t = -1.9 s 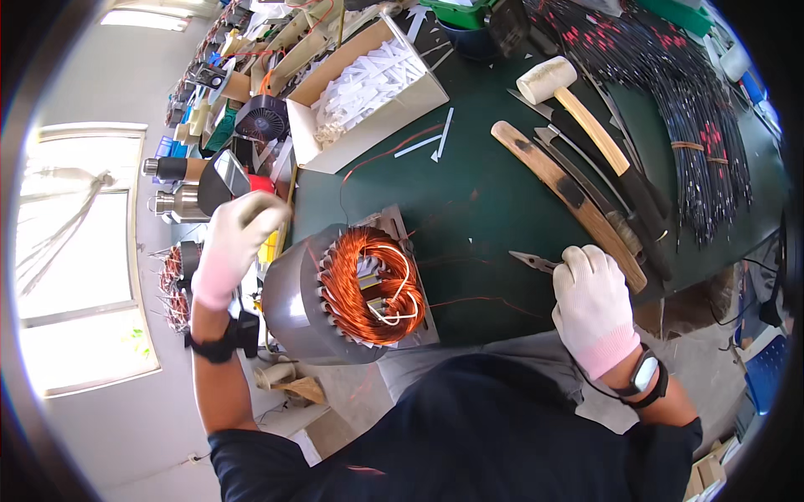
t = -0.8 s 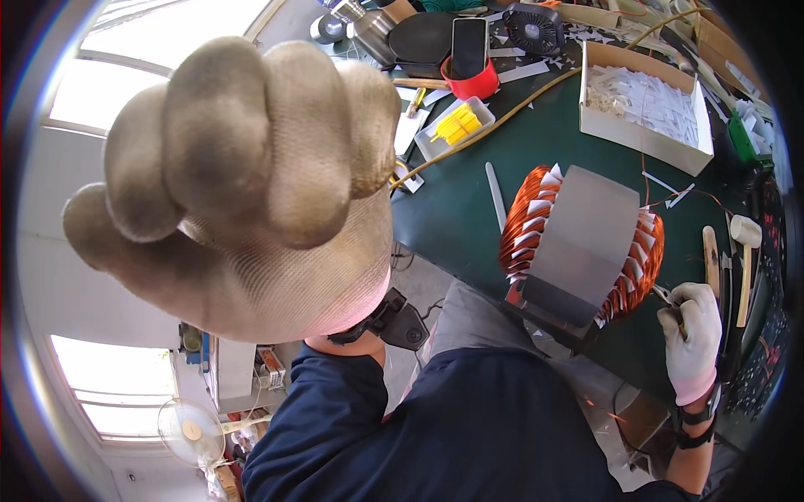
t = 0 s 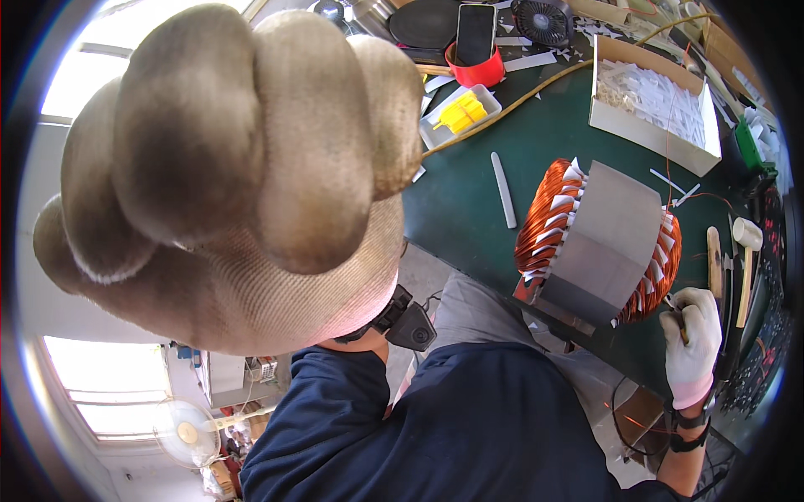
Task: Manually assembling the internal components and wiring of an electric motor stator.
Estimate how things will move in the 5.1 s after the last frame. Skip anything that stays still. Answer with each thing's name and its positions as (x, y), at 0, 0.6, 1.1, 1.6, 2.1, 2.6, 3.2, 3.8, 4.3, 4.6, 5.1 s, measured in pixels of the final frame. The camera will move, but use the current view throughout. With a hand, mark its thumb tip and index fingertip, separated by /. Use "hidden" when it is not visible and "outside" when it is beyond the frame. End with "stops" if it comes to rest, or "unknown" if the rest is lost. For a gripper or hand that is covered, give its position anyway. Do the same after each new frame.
copper-wound motor stator: (599, 242) (599, 242) (599, 242) (599, 242) (599, 242) (599, 242) (599, 242) (599, 242) (583, 241) (573, 240) (570, 242)
yellow-handled needle-nose pliers: (671, 304) (646, 280) (649, 259) hidden hidden hidden hidden (664, 282) (685, 286) stops
left hand: (51, 202)/(120, 312) (608, 193)/(595, 182) (570, 154)/(573, 174) (562, 141)/(567, 167) (567, 159)/(577, 148) (587, 184)/(586, 181) (626, 250)/(591, 192) (579, 169)/(585, 171) unknown
right hand: (671, 319)/(681, 320) (650, 303)/(662, 303) (655, 283)/(659, 253) (652, 281)/(660, 268) (648, 271)/(643, 270) (642, 282)/(644, 282) (664, 256)/(656, 246) (668, 304)/(670, 306) (642, 298)/(649, 289) (626, 289)/(626, 282) (626, 284)/(623, 276)

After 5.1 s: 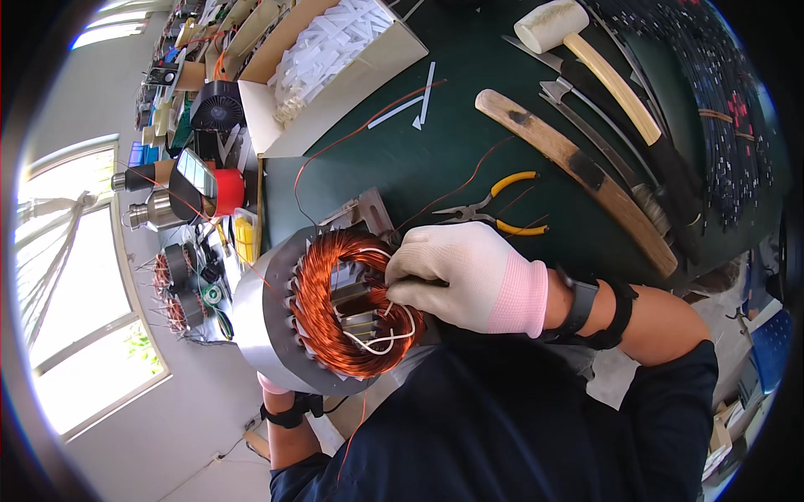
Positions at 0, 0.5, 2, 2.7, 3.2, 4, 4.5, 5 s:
copper-wound motor stator: (324, 310) (323, 305) (334, 258) (372, 223) (370, 226) (383, 231) (358, 244) (335, 257)
right hand: (398, 297)/(400, 283) (382, 285)/(391, 275) (396, 226)/(395, 217) (403, 179)/(370, 179) (395, 161)/(373, 175) (393, 188)/(372, 182) (394, 226)/(359, 180) (360, 239)/(321, 191)

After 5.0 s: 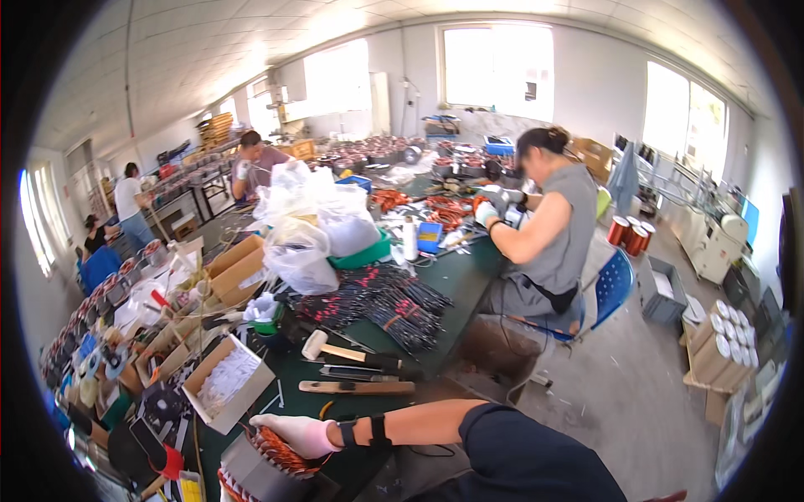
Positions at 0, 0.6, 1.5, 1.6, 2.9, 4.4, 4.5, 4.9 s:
copper-wound motor stator: (266, 467) (269, 465) (288, 455) (286, 456) (296, 461) (292, 465) (292, 462) (308, 452)
left hand: (227, 479)/(236, 458) (244, 471)/(234, 457) (267, 480)/(271, 474) (270, 476)/(272, 469) (224, 477)/(221, 474) (250, 493)/(248, 487) (267, 490)/(263, 486) (278, 496)/(270, 493)
right hand: (277, 449)/(254, 423) (283, 445)/(264, 425) (320, 450)/(307, 446) (314, 448)/(299, 446) (303, 438)/(300, 447) (310, 448)/(300, 448) (301, 431)/(299, 440) (330, 391)/(324, 404)

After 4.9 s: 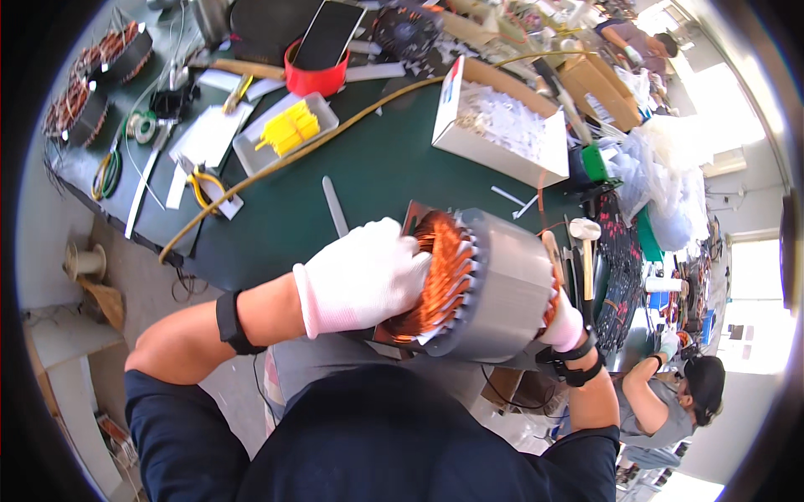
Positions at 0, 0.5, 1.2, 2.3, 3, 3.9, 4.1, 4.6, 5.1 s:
copper-wound motor stator: (477, 285) (495, 308) (497, 316) (439, 280) (458, 282) (472, 276) stops
long flat dark metal blade: (573, 288) (573, 288) (573, 288) (573, 288) (568, 300) (518, 264) (516, 264) (518, 260) (528, 262)
left hand: (400, 288)/(400, 277) (431, 259)/(444, 223) (428, 276)/(445, 236) (402, 243)/(415, 222) (411, 249)/(428, 217) (437, 249)/(451, 222) (435, 248)/(445, 222) (437, 253)/(450, 218) (438, 243)/(455, 214)
right hand: (544, 267)/(527, 264) (545, 301)/(532, 305) (509, 281)/(501, 290) (587, 293)/(594, 285) (578, 335)/(585, 313) (588, 351)/(586, 334) (572, 348)/(573, 337) (575, 350)/(578, 338) (592, 350)/(597, 333)

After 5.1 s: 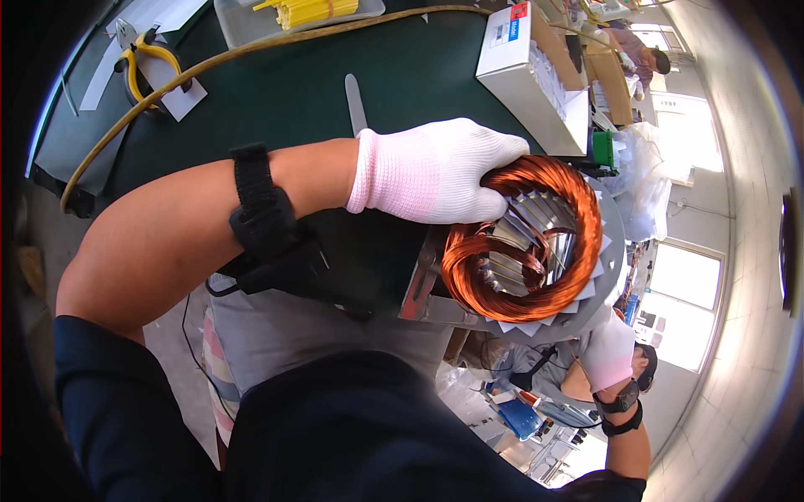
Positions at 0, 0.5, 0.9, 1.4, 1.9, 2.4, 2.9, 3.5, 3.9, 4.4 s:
copper-wound motor stator: (533, 248) (530, 251) (526, 245) (525, 250) (532, 249) (528, 245) (515, 257) (527, 252) (533, 266) (465, 226)
long flat dark metal blade: (529, 230) hidden hidden hidden (528, 233) (531, 245) hidden hidden hidden (565, 290)
left hand: (497, 203)/(514, 171) (489, 201)/(498, 172) (480, 194)/(503, 166) (475, 193)/(500, 164) (497, 200)/(521, 161) (493, 196)/(515, 160) (481, 199)/(493, 173) (493, 205)/(513, 172) (493, 214)/(509, 181) (450, 208)/(466, 185)
right hand: (581, 326)/(588, 311) (535, 296)/(555, 246) (575, 314)/(583, 308) (556, 293)/(565, 288) (540, 326)/(560, 271) (551, 305)/(562, 269) (537, 287)/(542, 268) (567, 299)/(572, 287) (523, 228)/(522, 190) (535, 201)/(502, 198)

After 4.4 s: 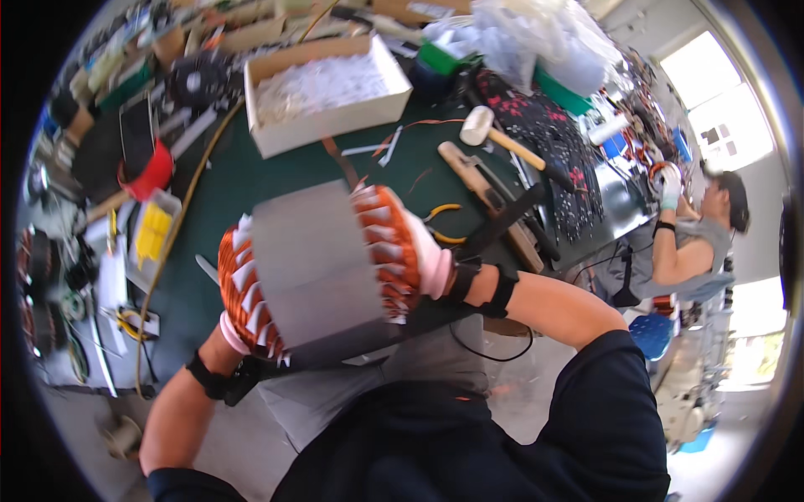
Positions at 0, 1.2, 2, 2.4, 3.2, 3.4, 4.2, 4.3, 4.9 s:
copper-wound motor stator: (320, 270) (234, 297) (229, 307) (221, 323) (208, 357) (208, 356) (232, 301) (232, 304) (307, 270)
long flat dark metal blade: (500, 225) hidden hidden (391, 252) (387, 252) (381, 249) (389, 248) (426, 227) (477, 147)
left hand: (289, 274)/(291, 246) (183, 351)/(157, 299) (172, 319)/(150, 278) (150, 329)/(128, 292) (129, 343)/(116, 317) (128, 346)/(116, 320) (175, 353)/(165, 329) (187, 360)/(174, 337) (222, 334)/(219, 317)
right hand: (380, 184)/(345, 215) (541, 203)/(543, 200) (372, 224)/(372, 221) (456, 261)/(434, 249) (454, 255)/(422, 244) (450, 257)/(420, 242) (455, 252)/(422, 241) (493, 237)/(462, 224) (498, 181)/(492, 168)

